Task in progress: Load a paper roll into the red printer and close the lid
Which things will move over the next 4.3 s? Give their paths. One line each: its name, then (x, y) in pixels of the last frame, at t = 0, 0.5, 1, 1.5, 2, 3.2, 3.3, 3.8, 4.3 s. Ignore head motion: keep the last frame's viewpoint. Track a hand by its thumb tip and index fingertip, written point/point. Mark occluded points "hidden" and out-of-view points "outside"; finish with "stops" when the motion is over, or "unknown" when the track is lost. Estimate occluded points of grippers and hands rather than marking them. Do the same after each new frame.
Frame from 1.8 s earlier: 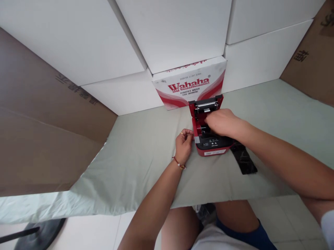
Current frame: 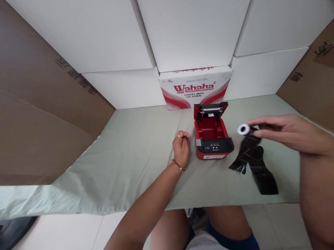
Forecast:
black paper roll with short tail: (249, 131) (209, 129) (209, 130) stops
left hand: (187, 137)/(189, 138) (196, 148)/(200, 139) (209, 154)/(216, 149) (213, 157)/(220, 153) (213, 158)/(220, 153) (197, 144)/(193, 121) (198, 144)/(192, 120) (200, 141)/(193, 124) (193, 131)/(191, 126)
right hand: (252, 137)/(245, 129) (208, 127)/(204, 123) (220, 114)/(214, 117) (228, 111)/(218, 107) (229, 138)/(219, 133) (227, 153)/(219, 150) (226, 153)/(219, 149) (223, 146)/(215, 146) (214, 131)/(211, 132)

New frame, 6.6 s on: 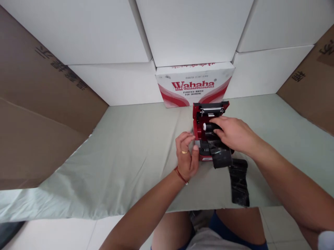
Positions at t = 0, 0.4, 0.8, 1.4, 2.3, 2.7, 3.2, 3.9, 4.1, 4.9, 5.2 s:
black paper roll with long tail: (213, 127) (208, 129) (210, 132) (210, 132) (210, 132) (210, 132) (210, 132) (210, 132) (210, 132) (210, 129) (257, 138)
left hand: (195, 147)/(196, 137) (215, 157)/(217, 152) (215, 161)/(221, 154) (213, 158)/(220, 155) (195, 142)/(199, 131) (198, 143)/(191, 124) (195, 138)/(189, 117) (199, 142)/(191, 119) (198, 142)/(192, 119) (197, 141)/(194, 121) (197, 141)/(194, 121)
right hand: (215, 129)/(208, 125) (209, 128)/(204, 125) (246, 96)/(237, 93) (231, 130)/(221, 120) (229, 139)/(220, 137) (226, 162)/(217, 152) (223, 156)/(217, 153) (224, 156)/(218, 155) (218, 134)/(214, 139) (209, 130)/(207, 126) (255, 140)/(251, 134)

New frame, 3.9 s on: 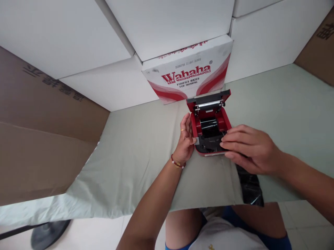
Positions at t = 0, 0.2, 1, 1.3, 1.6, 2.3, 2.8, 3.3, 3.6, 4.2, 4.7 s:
black paper roll with long tail: (209, 125) (209, 125) (211, 122) (269, 125) (268, 147) stops
black paper roll with short tail: (246, 172) (246, 172) (246, 172) (246, 172) (246, 172) (215, 121) (208, 122) (209, 126) stops
left hand: (198, 139)/(189, 113) (198, 139)/(190, 114) (197, 138)/(192, 115) (197, 138)/(193, 115) (197, 137)/(192, 116) (193, 134)/(189, 119) (217, 155)/(222, 141) (219, 157)/(228, 147) (222, 161)/(230, 150) (218, 160)/(227, 148) (191, 134)/(197, 129)
right hand: (228, 152)/(221, 152) (219, 127)/(215, 133) (210, 124)/(207, 118) (267, 128)/(262, 121) (258, 149)/(251, 143) (214, 123)/(206, 117) (210, 122)/(204, 118) (226, 92)/(224, 80) (231, 100)/(223, 90) (231, 124)/(222, 123) (234, 128)/(225, 128)

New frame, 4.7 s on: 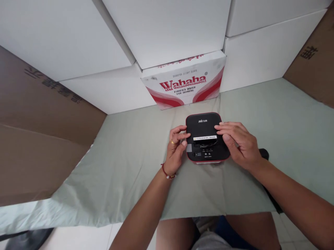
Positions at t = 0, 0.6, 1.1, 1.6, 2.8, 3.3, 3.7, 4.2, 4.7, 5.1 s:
black paper roll with long tail: (263, 155) (263, 155) (263, 155) (263, 155) (263, 155) (263, 155) (263, 155) (258, 162) (220, 132) (206, 126)
black paper roll with short tail: (202, 134) (202, 134) (202, 134) (203, 135) (206, 132) (202, 127) (242, 151) (229, 164) stops
left hand: (184, 141)/(190, 136) (189, 145)/(185, 125) (191, 144)/(181, 120) (192, 145)/(187, 123) (188, 133)/(188, 128) (188, 131)/(188, 128) (182, 138)/(181, 139) (187, 142)/(184, 145) (184, 140)/(187, 141) (209, 166)/(211, 155)
right hand: (225, 136)/(216, 136) (220, 162)/(208, 156) (214, 162)/(208, 160) (210, 131)/(207, 134) (210, 127)/(205, 121) (214, 127)/(210, 120) (251, 143)/(248, 140) (259, 164)/(253, 154) (227, 136)/(223, 130) (210, 128)/(208, 121)

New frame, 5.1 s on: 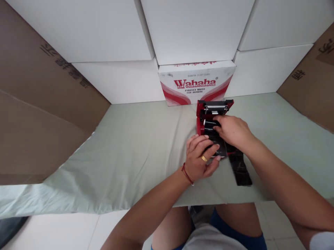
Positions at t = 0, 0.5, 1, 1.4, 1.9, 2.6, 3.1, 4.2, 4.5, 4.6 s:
left hand: (217, 156)/(221, 146) (221, 160)/(228, 151) (217, 156)/(224, 150) (218, 158)/(227, 154) (223, 158)/(229, 152) (219, 158)/(228, 153) (218, 156)/(227, 153) (198, 136)/(191, 113) (201, 138)/(190, 114) (200, 137)/(192, 116)
right hand: (216, 126)/(213, 120) (215, 125)/(211, 122) (214, 121)/(210, 121) (213, 124)/(210, 126) (244, 97)/(241, 93) (235, 132)/(223, 129) (230, 135)/(221, 131) (227, 155)/(219, 148) stops

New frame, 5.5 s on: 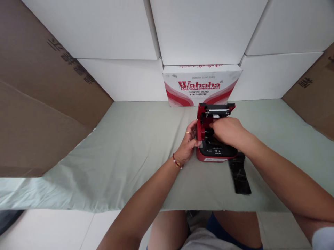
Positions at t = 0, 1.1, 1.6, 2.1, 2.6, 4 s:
black paper roll with long tail: (211, 133) (231, 132) (263, 159) (264, 162) stops
black paper roll with short tail: (237, 158) (237, 158) (237, 158) (225, 143) (213, 130) hidden
left hand: (202, 142)/(198, 121) (198, 135)/(198, 121) (194, 137)/(193, 137) (194, 135)/(194, 136) (217, 160)/(226, 152) (207, 153)/(209, 135)
right hand: (216, 132)/(214, 131) (237, 138)/(232, 127) (255, 157)/(249, 152) unknown

